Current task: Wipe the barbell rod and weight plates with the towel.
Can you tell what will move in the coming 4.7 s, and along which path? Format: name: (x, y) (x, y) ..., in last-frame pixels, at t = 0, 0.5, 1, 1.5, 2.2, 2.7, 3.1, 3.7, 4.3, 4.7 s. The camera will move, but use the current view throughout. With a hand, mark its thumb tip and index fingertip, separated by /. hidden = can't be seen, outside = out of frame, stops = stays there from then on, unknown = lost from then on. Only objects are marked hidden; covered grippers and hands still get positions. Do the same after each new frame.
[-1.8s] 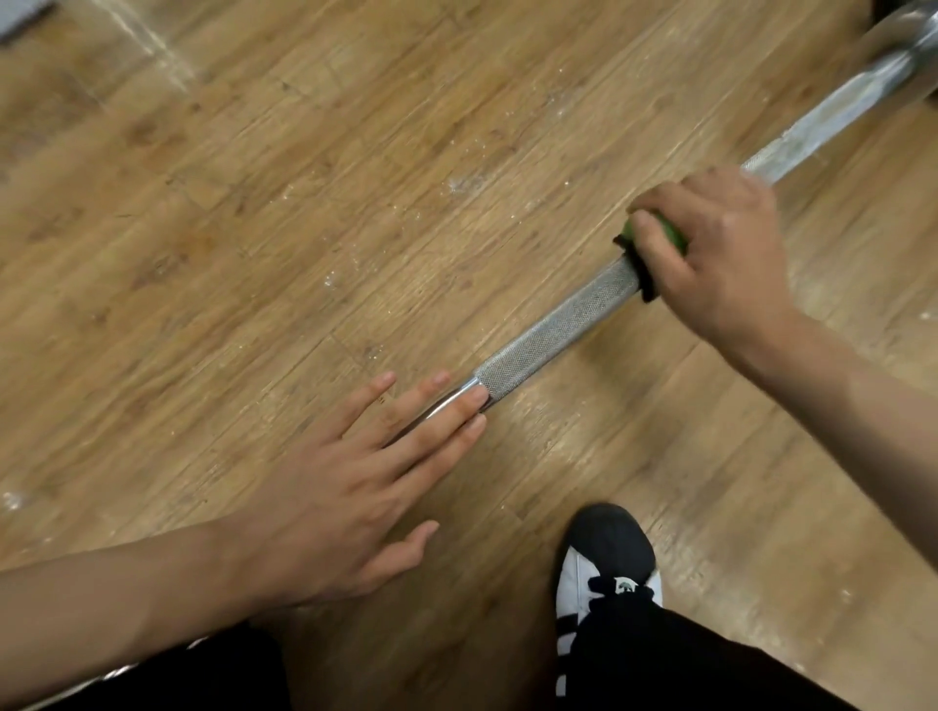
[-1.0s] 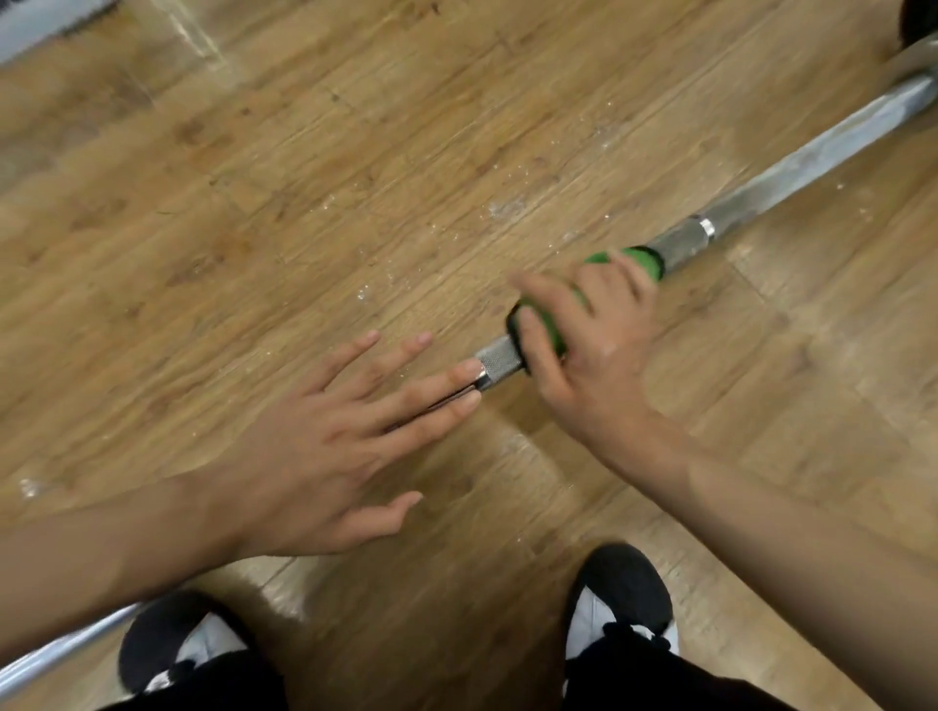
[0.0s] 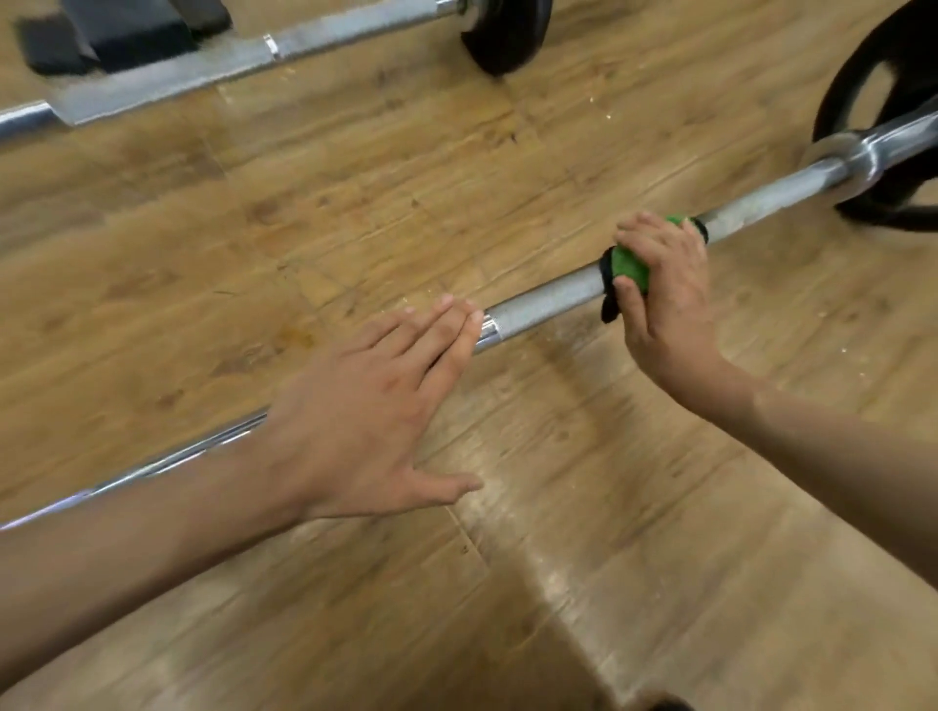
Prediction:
green towel with black trim: (645, 259) (615, 212) (608, 229) (630, 247) (703, 280) (730, 288) (714, 278) (751, 264) (753, 212) (761, 178)
steel barbell with large black plate: (528, 311) (518, 243) (510, 258) (556, 271) (663, 306) (694, 302) (676, 312) (681, 298) (664, 256) (643, 228)
left hand: (485, 472)/(467, 312) (440, 390)/(431, 246) (452, 396)/(430, 256) (551, 339)/(503, 243) (647, 361)/(644, 273) (657, 371)/(672, 281) (656, 363)/(666, 277) (648, 355)/(651, 262) (651, 312)/(625, 219) (648, 267)/(590, 177)
right hand: (625, 264)/(624, 231) (589, 223)/(580, 195) (594, 231)/(581, 202) (621, 252)/(600, 229) (691, 261)/(674, 249) (728, 241)/(701, 244) (705, 253)/(685, 254) (735, 261)/(714, 241) (715, 208)/(704, 197) (735, 175)/(721, 166)

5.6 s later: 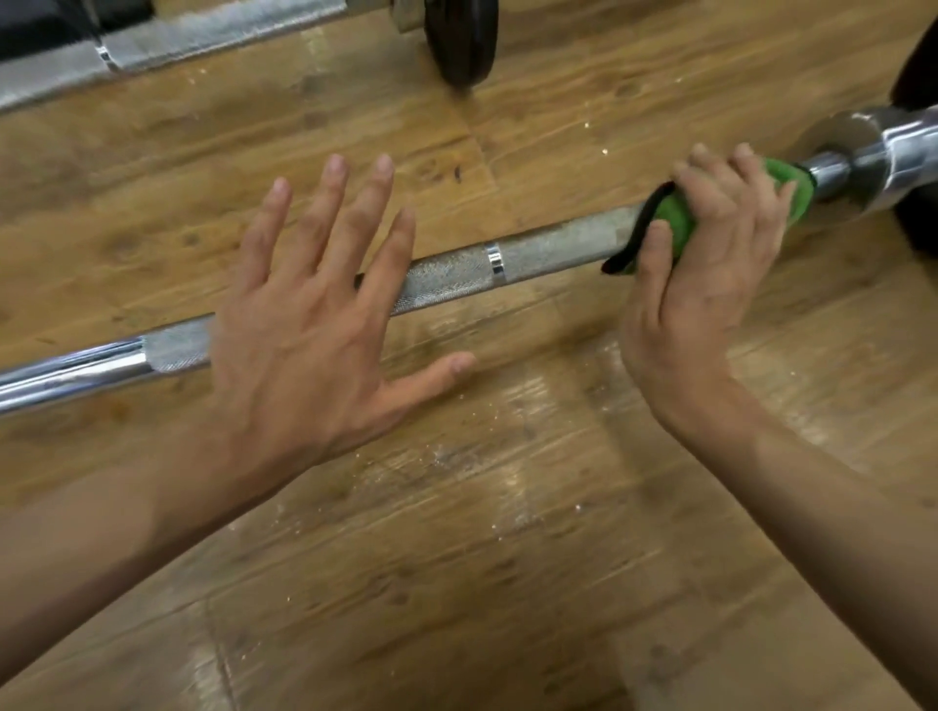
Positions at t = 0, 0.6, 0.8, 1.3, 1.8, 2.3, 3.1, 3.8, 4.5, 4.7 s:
green towel with black trim: (711, 211) (629, 270) (739, 286) (848, 359) (810, 450) (806, 522) (751, 572) (823, 449) (811, 350) (752, 326)
steel barbell with large black plate: (469, 270) (488, 302) (522, 339) (650, 436) (679, 518) (694, 588) (661, 605) (697, 530) (672, 397) (644, 367)
left hand: (468, 340)/(392, 203) (489, 397)/(402, 254) (492, 449)/(421, 282) (537, 553)/(582, 394) (558, 689)/(615, 498) outside/(637, 570) outside/(649, 589) (576, 701)/(629, 507) (549, 551)/(602, 391) (550, 528)/(591, 356)
right hand: (674, 210)/(687, 168) (572, 275)/(579, 234) (713, 268)/(716, 237) (813, 353)/(803, 338) (744, 414)/(735, 418) (750, 497)/(736, 489) (693, 573)/(674, 531) (800, 420)/(784, 383) (785, 344)/(765, 309) (721, 323)/(709, 288)

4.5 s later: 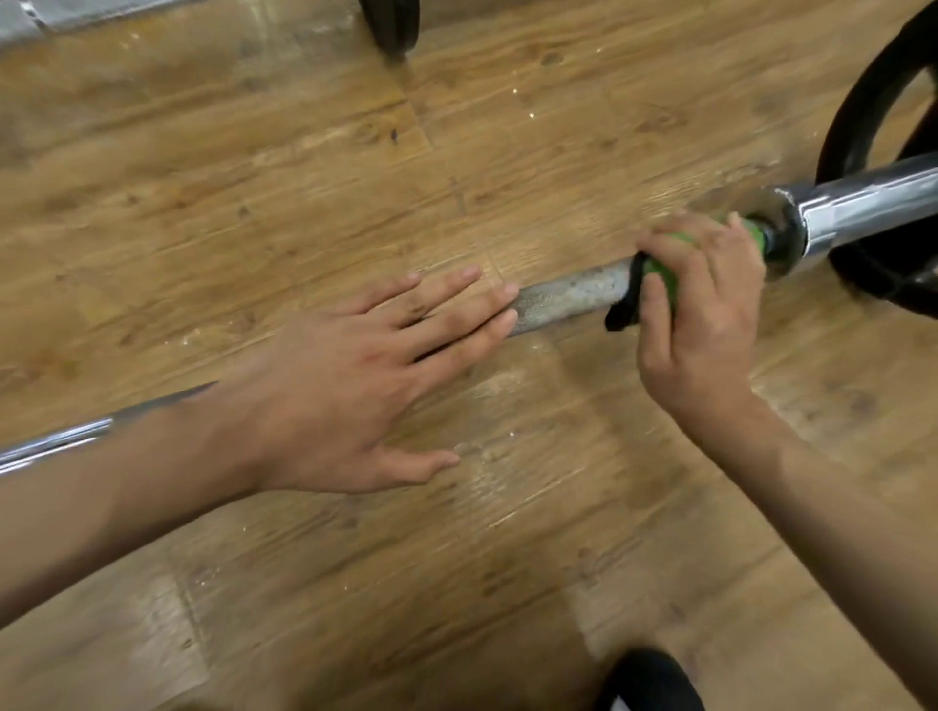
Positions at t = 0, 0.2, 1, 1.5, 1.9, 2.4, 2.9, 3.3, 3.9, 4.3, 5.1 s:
green towel with black trim: (682, 267) (632, 247) (672, 166) (654, 170) (669, 211) (648, 309) (646, 412) (772, 426) (644, 486) (688, 445) (882, 322)
steel barbell with large black plate: (557, 301) (532, 276) (530, 206) (522, 214) (540, 260) (521, 365) (534, 455) (596, 490) (545, 533) (569, 504) (660, 433)
left hand: (462, 440)/(501, 300) (460, 418)/(491, 270) (433, 335)/(463, 187) (439, 354)/(471, 199) (452, 416)/(483, 253) (415, 488)/(452, 340) (420, 551)/(481, 444) (433, 620)/(504, 503) (449, 642)/(509, 520) (447, 623)/(511, 506) (581, 529)/(566, 357)
right hand: (659, 262)/(647, 236) (604, 244)/(600, 219) (660, 167)/(663, 137) (594, 140)/(604, 110) (625, 167)/(620, 194) (591, 281)/(592, 243) (591, 380)/(582, 375) (725, 406)/(718, 397) (581, 470)/(589, 457) (637, 421)/(636, 422) (887, 279)/(878, 275)

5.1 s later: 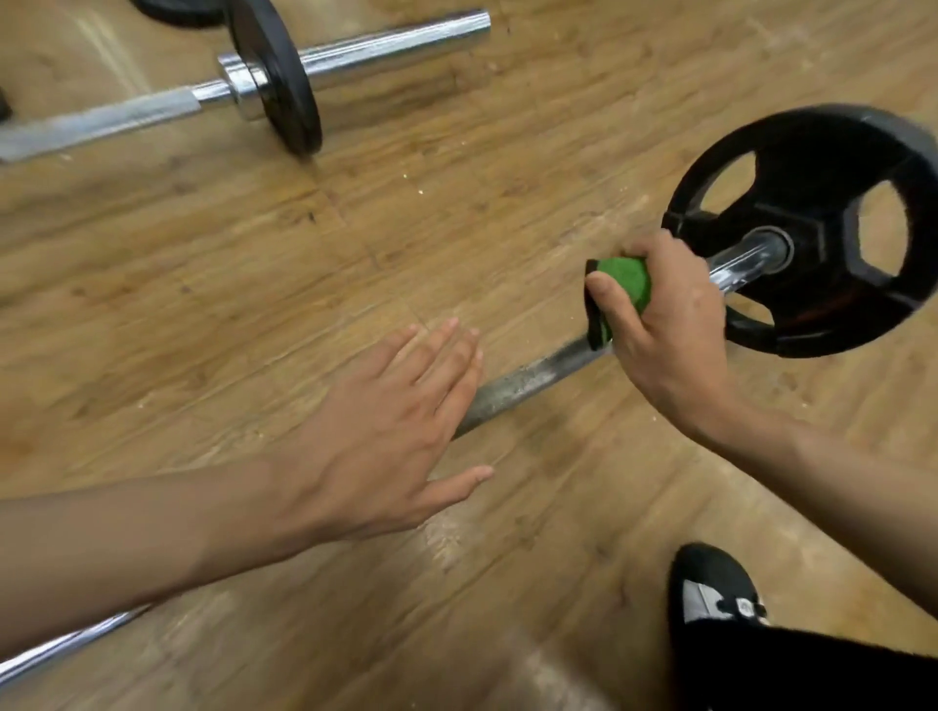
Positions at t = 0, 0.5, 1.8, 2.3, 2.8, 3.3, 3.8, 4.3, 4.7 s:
green towel with black trim: (621, 287) (652, 315) (658, 316) (649, 306) (616, 266) (567, 219) (555, 231) (592, 294) (672, 334)
steel barbell with large black plate: (528, 381) (602, 345) (602, 344) (604, 344) (578, 306) (536, 261) (549, 273) (604, 330) (645, 380)
left hand: (489, 454)/(461, 347) (602, 426)/(572, 332) (557, 430)/(589, 334) (555, 430)/(592, 339) (552, 363)/(557, 286) (541, 337)/(514, 237) (554, 355)/(527, 248) (610, 444)/(581, 326) (655, 510)/(622, 383)
right hand: (605, 261)/(621, 264) (615, 315)/(613, 290) (646, 341)/(625, 300) (635, 314)/(619, 288) (602, 265)/(589, 239) (559, 213)/(545, 187) (554, 219)/(540, 202) (587, 281)/(584, 280) (658, 343)/(636, 318)

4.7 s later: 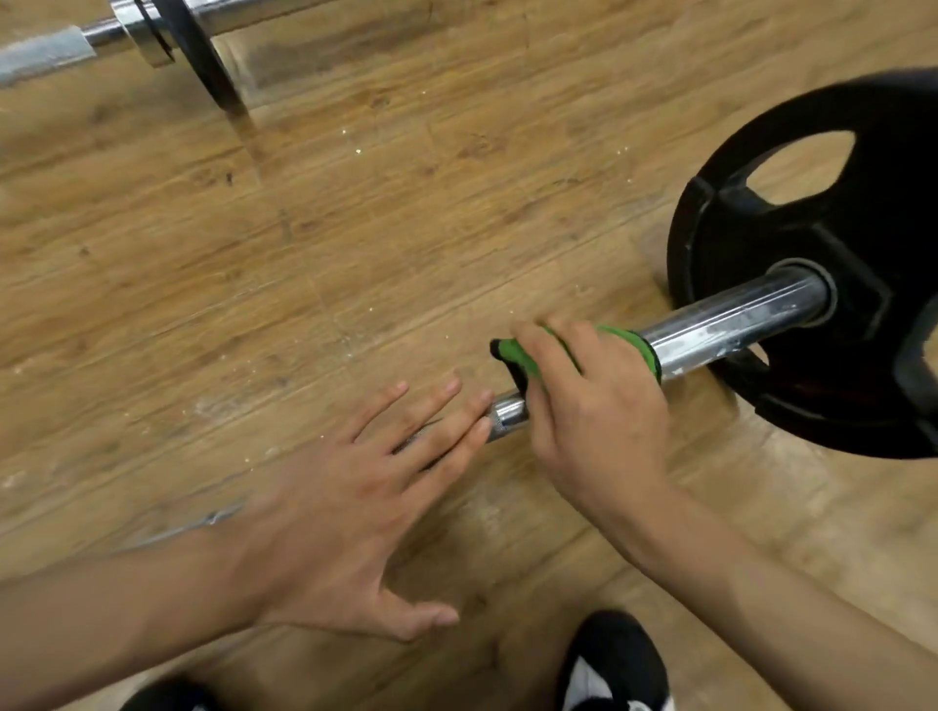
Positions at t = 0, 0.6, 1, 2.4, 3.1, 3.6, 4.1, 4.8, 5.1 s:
green towel with black trim: (564, 355) (536, 384) (524, 370) (645, 256) (688, 238) (696, 240) (658, 250) (723, 220) (672, 247)
steel barbell with large black plate: (506, 413) (523, 455) (514, 434) (487, 330) (542, 320) (543, 318) (538, 315) (538, 300) (536, 301)
left hand: (464, 594)/(477, 413) (479, 601)/(492, 455) (474, 571)/(488, 430) (433, 458)/(445, 320) (500, 424)/(524, 282) (500, 436)/(537, 305) (495, 416)/(531, 288) (486, 428)/(529, 291) (486, 428)/(529, 290)
right hand: (542, 365)/(519, 328) (539, 390)/(526, 362) (524, 365)/(512, 348) (634, 247)/(629, 224) (659, 228)/(637, 214) (671, 230)/(659, 208) (623, 257)/(615, 223) (713, 239)/(735, 189) (660, 272)/(679, 218)

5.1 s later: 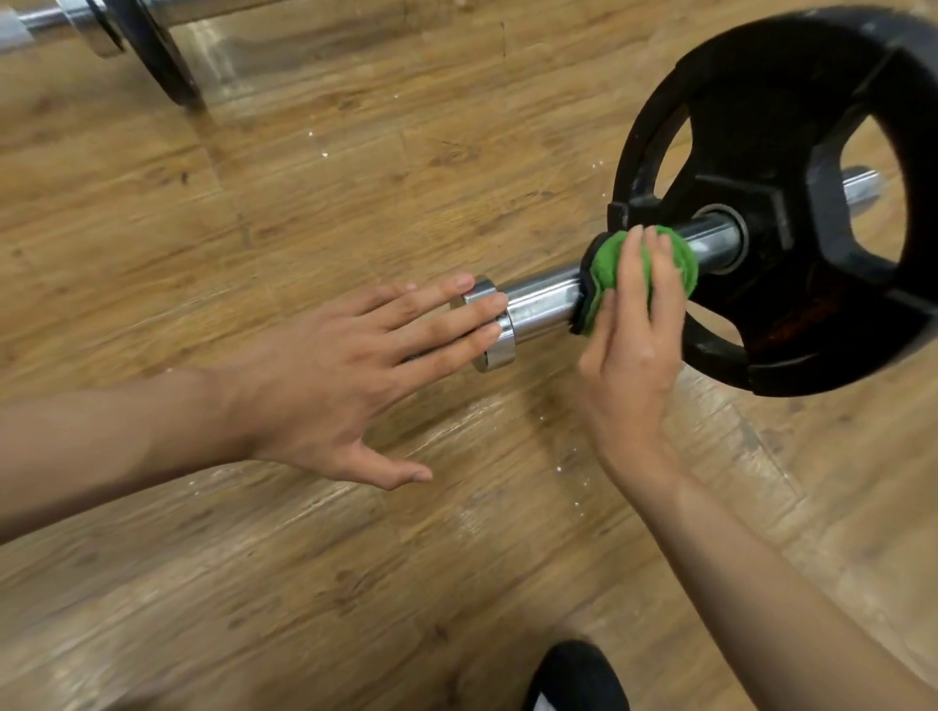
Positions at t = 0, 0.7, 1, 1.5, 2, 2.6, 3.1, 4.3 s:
green towel with black trim: (636, 268) (695, 247) (654, 259) (683, 242) (696, 263) (604, 347) (630, 384) (597, 124)
steel barbell with large black plate: (494, 323) (494, 325) (493, 323) (492, 328) (503, 349) (519, 397) (529, 419) (427, 201)
left hand: (439, 456)/(486, 311) (441, 458)/(486, 317) (443, 453)/(489, 314) (443, 464)/(488, 320) (450, 506)/(496, 349) (468, 587)/(525, 424) (471, 577)/(535, 451) (405, 320)/(401, 156)
right hand: (624, 293)/(643, 238) (685, 269)/(722, 213) (646, 275)/(664, 218) (675, 245)/(686, 202) (675, 254)/(672, 240) (571, 350)/(561, 326) (590, 402)/(590, 350) (575, 128)/(586, 87)

